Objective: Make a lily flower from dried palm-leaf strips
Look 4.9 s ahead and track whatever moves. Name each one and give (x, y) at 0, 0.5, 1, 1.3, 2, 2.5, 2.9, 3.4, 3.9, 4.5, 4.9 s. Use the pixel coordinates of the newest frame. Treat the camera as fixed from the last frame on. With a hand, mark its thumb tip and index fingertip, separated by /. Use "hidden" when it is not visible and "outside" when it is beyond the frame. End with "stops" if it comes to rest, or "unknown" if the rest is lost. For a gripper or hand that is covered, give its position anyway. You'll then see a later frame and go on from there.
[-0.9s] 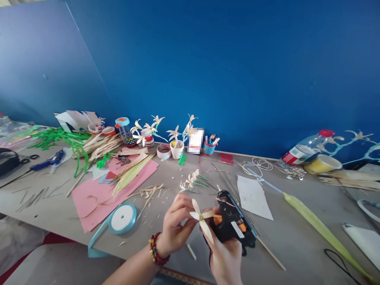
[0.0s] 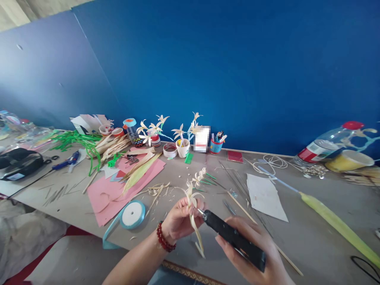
cream palm-leaf lily flower: (192, 204) (194, 205) (194, 204) (194, 204) (194, 204) (194, 205) (193, 205) (195, 203) (195, 202) (193, 197) (192, 194)
black hot glue gun: (234, 239) (230, 228) (230, 221) (229, 221) (229, 221) (228, 223) (229, 223) (227, 226) (227, 228) (277, 252) (298, 222)
left hand: (193, 210)/(190, 215) (193, 209)/(193, 212) (194, 210)/(194, 213) (193, 211)/(195, 213) (193, 210)/(194, 214) (193, 211)/(196, 213) (193, 211)/(194, 214) (193, 209)/(196, 213) (194, 208)/(198, 211) (194, 202)/(194, 206) (192, 198)/(192, 203)
right hand: (223, 238)/(225, 239) (221, 229)/(223, 231) (221, 228)/(223, 226) (220, 227)/(224, 226) (220, 227)/(224, 228) (219, 226)/(224, 230) (221, 226)/(228, 231) (219, 229)/(227, 235) (219, 227)/(225, 234) (253, 239)/(254, 231) (293, 223)/(298, 219)

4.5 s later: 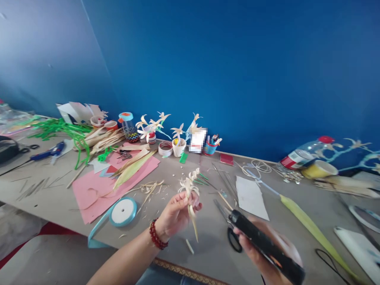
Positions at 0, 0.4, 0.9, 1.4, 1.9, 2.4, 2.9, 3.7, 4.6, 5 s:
cream palm-leaf lily flower: (190, 195) (188, 193) (196, 194) (195, 195) (198, 195) (204, 199) (200, 200) (200, 199) (197, 192) (199, 191)
black hot glue gun: (265, 246) (278, 221) (271, 229) stops
curved palm-leaf petal: hidden hidden hidden (204, 209) (206, 195) (213, 200) (207, 201) (206, 199) (205, 190) (207, 189)
left hand: (191, 200)/(190, 204) (189, 196)/(188, 201) (197, 202)/(195, 206) (197, 204)/(196, 207) (200, 202)/(198, 205) (206, 206)/(204, 210) (202, 205)/(201, 211) (201, 204)/(200, 209) (199, 198)/(197, 200) (200, 197)/(198, 198)
right hand: (244, 235)/(244, 228) (275, 222)/(278, 219) (257, 229)/(254, 226) (206, 215)/(207, 220) (208, 211)/(206, 215) (211, 210)/(211, 210) (218, 205)/(219, 210) (215, 209)/(214, 212) (205, 210)/(201, 211) (205, 209)/(197, 206)

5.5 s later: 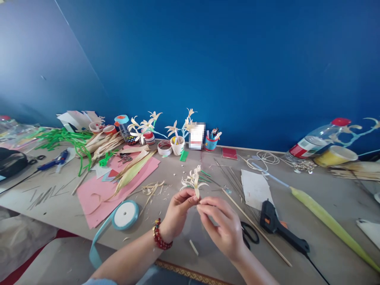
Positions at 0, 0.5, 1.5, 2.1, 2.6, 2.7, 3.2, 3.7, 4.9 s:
cream palm-leaf lily flower: (197, 191) (204, 199) (205, 202) (204, 200) (205, 209) (205, 211) (206, 214) (206, 215) (205, 208)
left hand: (198, 197)/(197, 198) (205, 206)/(204, 209) (207, 208)/(206, 211) (206, 208)/(205, 211) (204, 217)/(204, 216) (204, 219)/(204, 218) (204, 222)/(206, 222) (204, 222)/(205, 222) (205, 218)/(206, 218)
right hand: (206, 209)/(199, 209) (218, 202)/(214, 203) (215, 199)/(212, 201) (216, 201)/(221, 191) (207, 212)/(207, 217) (207, 214)/(208, 218) (208, 219)/(209, 216) (207, 220)/(210, 218) (209, 213)/(210, 215)

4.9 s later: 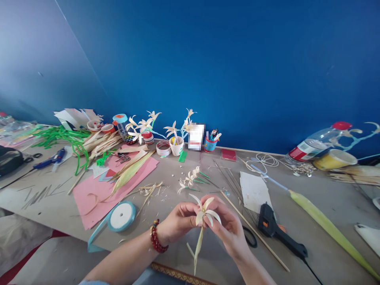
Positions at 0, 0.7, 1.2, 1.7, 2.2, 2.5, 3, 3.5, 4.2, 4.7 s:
cream palm-leaf lily flower: (203, 212) (199, 202) (201, 204) (200, 205) (201, 210) (203, 217) (205, 222) (205, 220) stops
left hand: (203, 222)/(203, 222) (200, 211)/(198, 212) (201, 212)/(199, 214) (201, 213)/(200, 214) (202, 216)/(202, 219) (201, 219)/(205, 224) (202, 223)/(207, 229) (203, 224)/(207, 228) (204, 223)/(206, 227) (204, 224)/(205, 225)
right hand: (207, 217)/(207, 219) (204, 209)/(205, 209) (205, 211)/(205, 210) (204, 212)/(203, 212) (206, 216)/(205, 217) (207, 220)/(208, 221) (205, 222)/(204, 224) stops

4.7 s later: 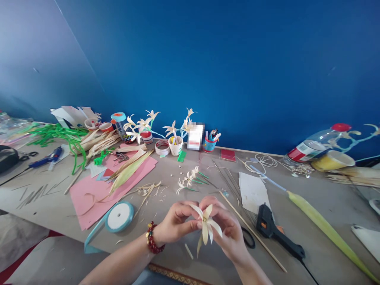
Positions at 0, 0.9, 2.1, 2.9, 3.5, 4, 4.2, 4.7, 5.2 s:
cream palm-leaf lily flower: (205, 221) (203, 211) (201, 209) (202, 210) (198, 204) (195, 204) (194, 207) (199, 209) (202, 199)
left hand: (202, 226)/(204, 227) (202, 219)/(200, 221) (200, 216)/(198, 219) (202, 221)/(199, 220) (191, 208)/(194, 212) (188, 207)/(194, 208) (191, 208)/(195, 209) (194, 212)/(196, 220) (200, 205)/(198, 209)
right hand: (202, 222)/(205, 226) (205, 213)/(206, 217) (205, 214)/(203, 212) (204, 216)/(203, 214) (198, 211)/(200, 208) (199, 212)/(196, 209) (196, 211)/(195, 212) (200, 211)/(195, 214) (205, 203)/(200, 202)

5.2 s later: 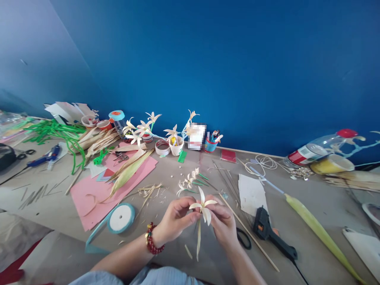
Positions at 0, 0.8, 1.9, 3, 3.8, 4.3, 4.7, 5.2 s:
cream palm-leaf lily flower: (202, 207) (204, 207) (201, 211) (201, 220) stops
left hand: (201, 215)/(198, 217) (197, 211)/(200, 214) (190, 207)/(193, 203) (202, 210)/(198, 212) (203, 210)/(196, 213) (203, 207)/(197, 212) (203, 211)/(195, 212) (200, 209)/(194, 214)
right hand: (205, 211)/(201, 209) (205, 211)/(201, 213) (203, 212)/(203, 219) (203, 219)/(205, 225) (202, 217)/(204, 225) stops

